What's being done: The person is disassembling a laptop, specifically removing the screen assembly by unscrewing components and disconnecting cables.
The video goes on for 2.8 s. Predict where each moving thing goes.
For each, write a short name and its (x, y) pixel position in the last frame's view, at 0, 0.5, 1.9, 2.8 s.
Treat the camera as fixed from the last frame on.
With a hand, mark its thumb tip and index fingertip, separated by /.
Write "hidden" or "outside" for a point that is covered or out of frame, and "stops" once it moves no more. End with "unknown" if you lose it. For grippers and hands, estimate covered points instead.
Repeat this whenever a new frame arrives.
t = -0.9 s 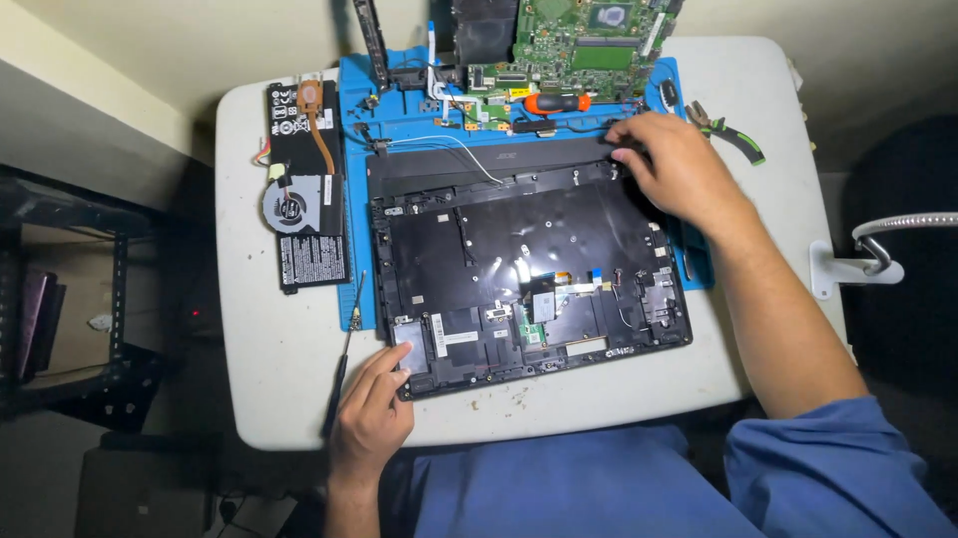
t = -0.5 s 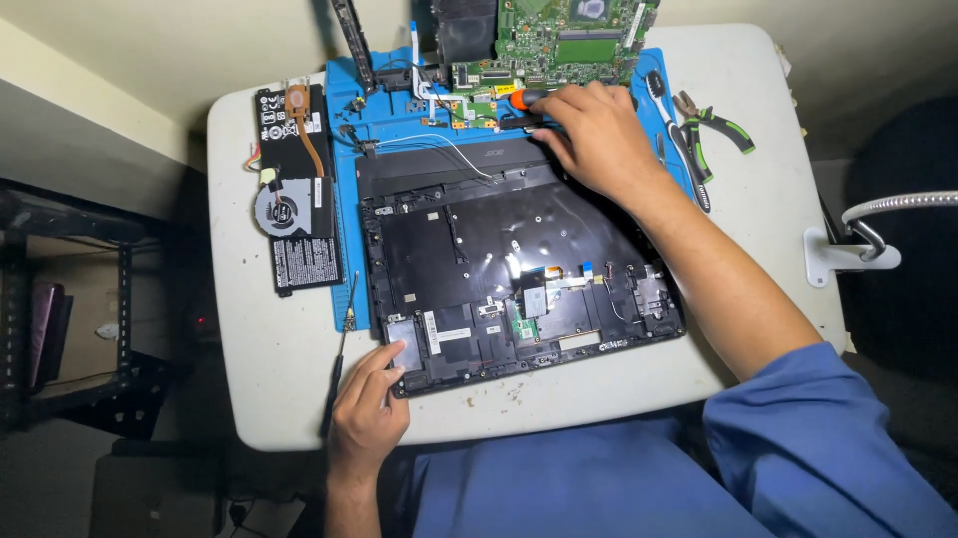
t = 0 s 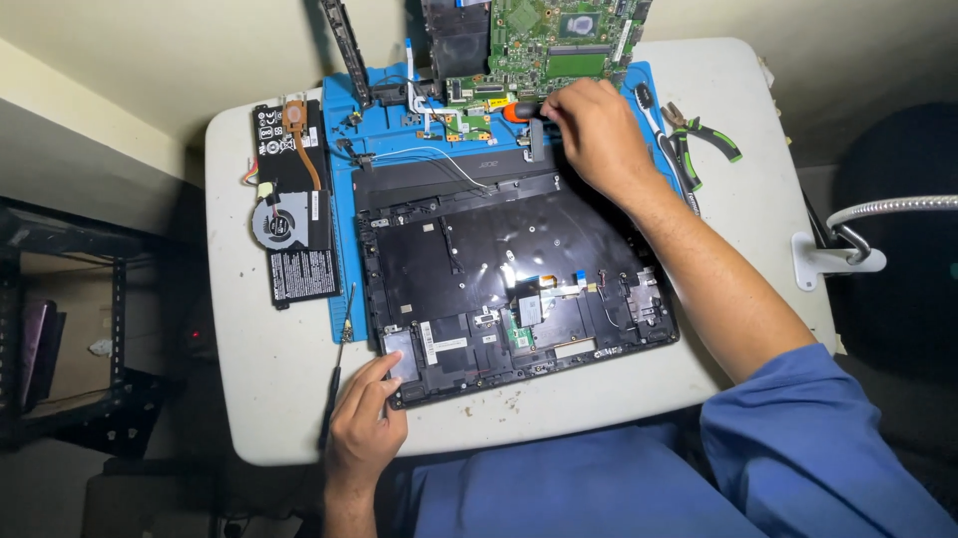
black laptop palmrest and keyboard assembly: (516, 288) (515, 288) (519, 332) (494, 214)
left hand: (381, 385)/(396, 390) (378, 387)/(396, 387) (389, 393)/(397, 368) (326, 277)/(321, 251)
right hand: (550, 110)/(551, 114) (553, 142)/(547, 124) (661, 283)/(658, 277) (692, 210)/(680, 208)

